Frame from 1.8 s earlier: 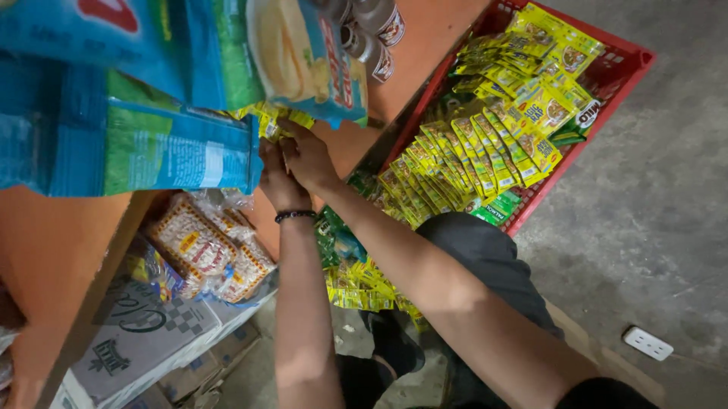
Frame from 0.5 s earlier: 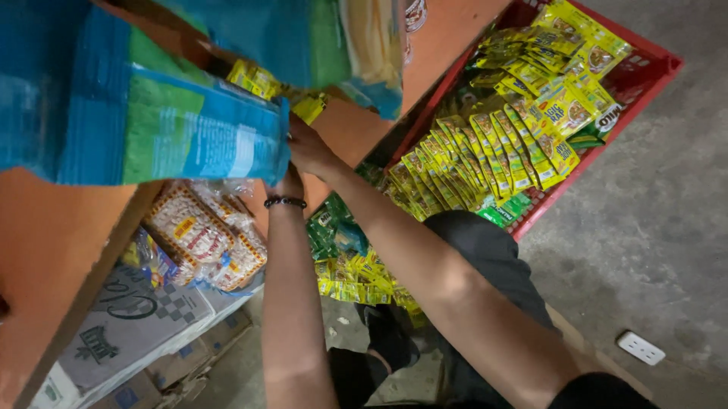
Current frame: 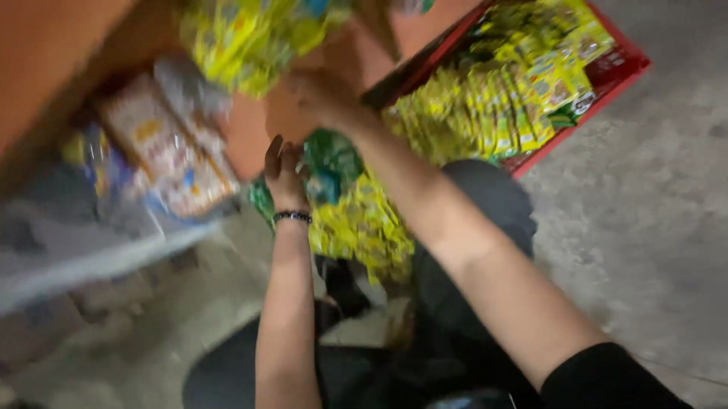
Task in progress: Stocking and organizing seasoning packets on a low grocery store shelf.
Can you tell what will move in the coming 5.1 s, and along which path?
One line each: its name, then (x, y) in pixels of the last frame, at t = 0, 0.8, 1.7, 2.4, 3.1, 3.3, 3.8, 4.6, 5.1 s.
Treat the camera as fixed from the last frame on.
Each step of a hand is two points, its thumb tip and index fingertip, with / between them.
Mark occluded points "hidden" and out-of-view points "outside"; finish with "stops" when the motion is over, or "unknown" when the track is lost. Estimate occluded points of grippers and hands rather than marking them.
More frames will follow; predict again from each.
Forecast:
strip of yellow Magic Sarap seasoning packets: hidden (339, 195) (348, 179) (320, 175) (257, 203) (270, 224) (269, 197) (243, 214) (253, 226)
left hand: (287, 149)/(279, 139) (295, 224)/(292, 226) (364, 182)/(360, 177) (317, 162)/(322, 170) (222, 194)/(263, 177) (236, 186)/(273, 168) (280, 211)/(284, 176) (222, 211)/(254, 176) (218, 193)/(244, 175)
right hand: (298, 102)/(287, 82) (352, 170)/(356, 168) (362, 183)/(333, 171) (329, 174)/(318, 154) (253, 138)/(246, 132) (266, 213)/(228, 178) (258, 124)/(257, 140) (246, 144)/(248, 146) (282, 180)/(301, 184)

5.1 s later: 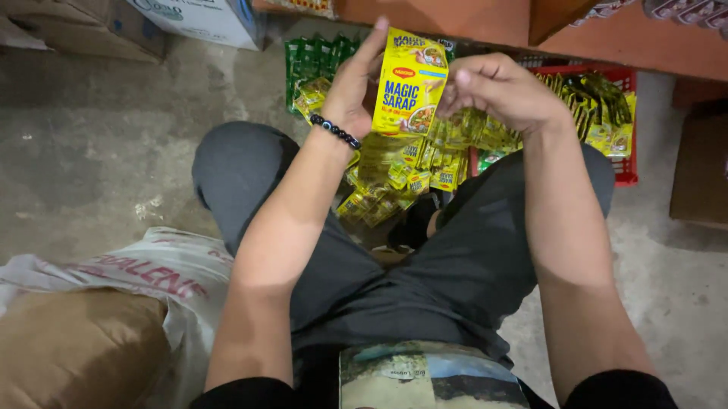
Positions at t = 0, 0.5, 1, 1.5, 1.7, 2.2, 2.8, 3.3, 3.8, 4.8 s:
strip of yellow Magic Sarap seasoning packets: (409, 86) (458, 66) (442, 45) (474, 34) (474, 36) (417, 44) (378, 47) (377, 40) (380, 36) (379, 33)
left hand: (381, 30)/(409, 41) (405, 37)/(434, 60) (440, 91)/(450, 56) (408, 73)/(398, 10) (405, 61)/(404, 37) (345, 8)/outside (350, 19)/outside (349, 13)/outside (351, 9)/outside (352, 5)/outside
right hand: (460, 76)/(450, 94) (475, 37)/(455, 35) (479, 24)/(450, 21) (513, 30)/outside (519, 31)/outside (452, 53)/(439, 1) (409, 71)/(431, 12) (479, 378)/(492, 333) (551, 397)/(574, 297) (403, 51)/(406, 41)

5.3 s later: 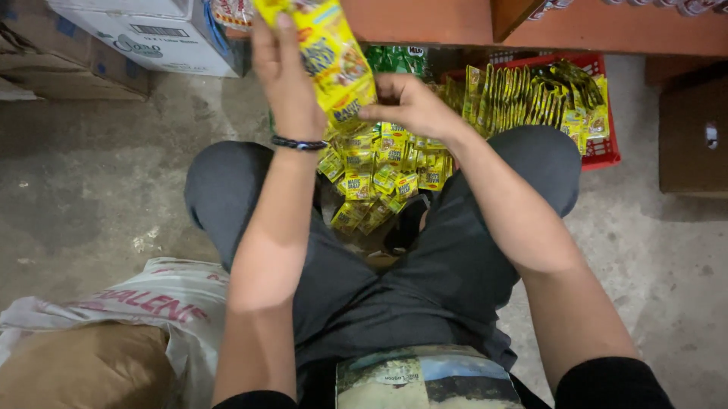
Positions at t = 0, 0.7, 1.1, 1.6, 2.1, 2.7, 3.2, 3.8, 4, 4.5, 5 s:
strip of yellow Magic Sarap seasoning packets: (328, 62) (317, 76) (348, 62) (379, 50) (399, 56) (407, 57) (407, 58) (401, 58) (399, 62) (368, 58) (304, 65)
left hand: (283, 21)/outside (194, 16)/outside (260, 11)/outside (317, 23)/outside (358, 38)/(365, 24) (376, 51)/(384, 52) (400, 65)/(396, 42) (396, 66)/(389, 48) (391, 61)/(382, 48) (359, 39)/(354, 19) (237, 12)/(244, 7)
right hand: (364, 113)/(357, 101) (425, 142)/(417, 120) (435, 102)/(431, 77) (431, 65)/(425, 29) (436, 38)/(443, 16) (443, 21)/(453, 16) (439, 16)/(449, 9) (438, 14)/(422, 2) (432, 14)/(416, 2) (392, 48)/(378, 31) (354, 123)/(351, 115)

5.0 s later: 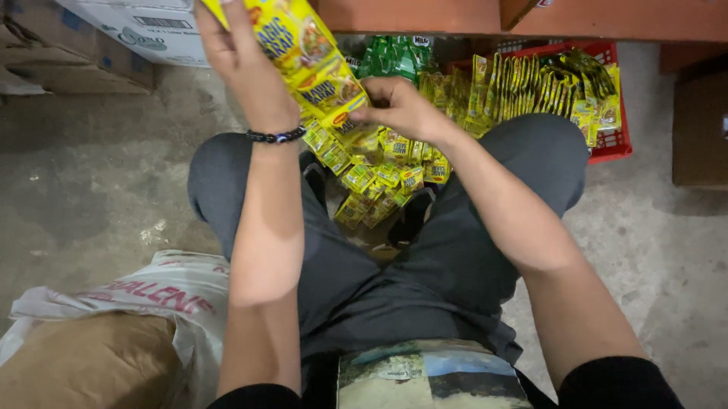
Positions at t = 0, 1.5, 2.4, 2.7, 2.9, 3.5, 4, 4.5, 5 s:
strip of yellow Magic Sarap seasoning packets: (301, 57) (312, 73) (374, 53) (391, 53) (393, 55) (386, 55) (388, 48) (322, 56) (294, 82)
left hand: (231, 3)/outside (182, 16)/(193, 5) (314, 25)/outside (352, 38)/(357, 21) (357, 44)/(359, 21) (341, 43)/(367, 31) (383, 56)/(363, 32) (289, 22)/(296, 14) (169, 17)/outside
right hand: (353, 116)/(351, 107) (433, 139)/(407, 89) (407, 79)/(409, 9) (406, 53)/(413, 2) (401, 50)/(413, 2) (393, 40)/(404, 1) (413, 27)/(402, 6) (359, 93)/(353, 71) (392, 159)/(370, 132)

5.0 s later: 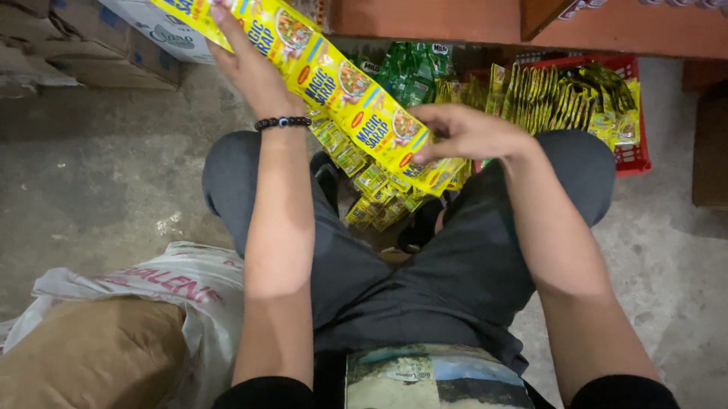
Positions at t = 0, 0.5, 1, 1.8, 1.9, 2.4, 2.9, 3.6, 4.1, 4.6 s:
strip of yellow Magic Sarap seasoning packets: (324, 82) (372, 75) (415, 59) (421, 74) (423, 76) (424, 78) (421, 77) (403, 75) (404, 70) (400, 66)
left hand: (214, 16)/outside (290, 12)/outside (376, 44)/(368, 22) (386, 65)/(396, 55) (387, 68)/(392, 58) (391, 68)/(407, 67) (382, 61)/(407, 58) (367, 56)/(395, 55) (386, 55)/(391, 47) (387, 54)/(381, 45)
right hand: (414, 161)/(394, 133) (444, 138)/(426, 106) (447, 70)/(437, 45) (429, 52)/(442, 8) (428, 53)/(444, 10) (427, 52)/(453, 24) (440, 38)/(456, 23) (421, 41)/(398, 54) (421, 44)/(420, 38) (417, 42)/(420, 39)

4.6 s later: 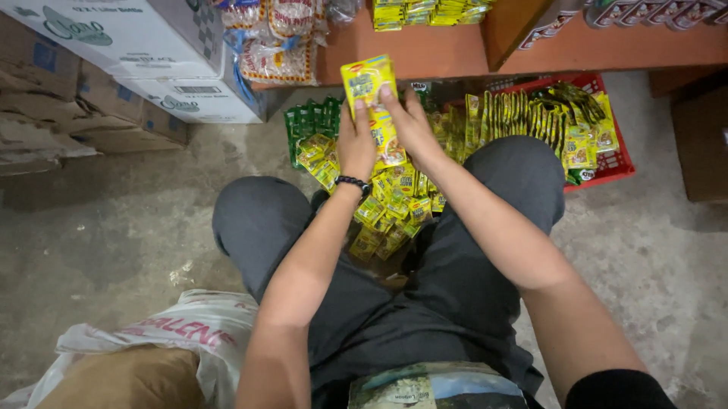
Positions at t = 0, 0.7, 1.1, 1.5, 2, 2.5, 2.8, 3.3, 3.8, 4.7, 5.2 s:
strip of yellow Magic Sarap seasoning packets: (374, 110) (369, 144) (372, 135) (400, 107) (419, 79) (422, 81) (419, 81) (448, 74) (457, 63) (464, 72) (464, 72)
left hand: (360, 102)/(356, 93) (355, 140)/(370, 138) (365, 141)/(366, 133) (389, 109)/(393, 105) (410, 81)/(411, 70) (417, 88)/(412, 78) (412, 99)/(410, 98) (431, 86)/(432, 78) (443, 86)/(442, 80) (425, 61)/(424, 68) (352, 128)/(351, 129)
right hand: (385, 89)/(390, 84) (376, 150)/(395, 132) (385, 137)/(397, 131) (414, 99)/(422, 104) (438, 76)/(426, 83) (437, 95)/(428, 98) (436, 94)/(430, 101) (460, 89)/(451, 95) (468, 89)/(464, 92) (470, 92)/(474, 92) (469, 94)/(482, 87)

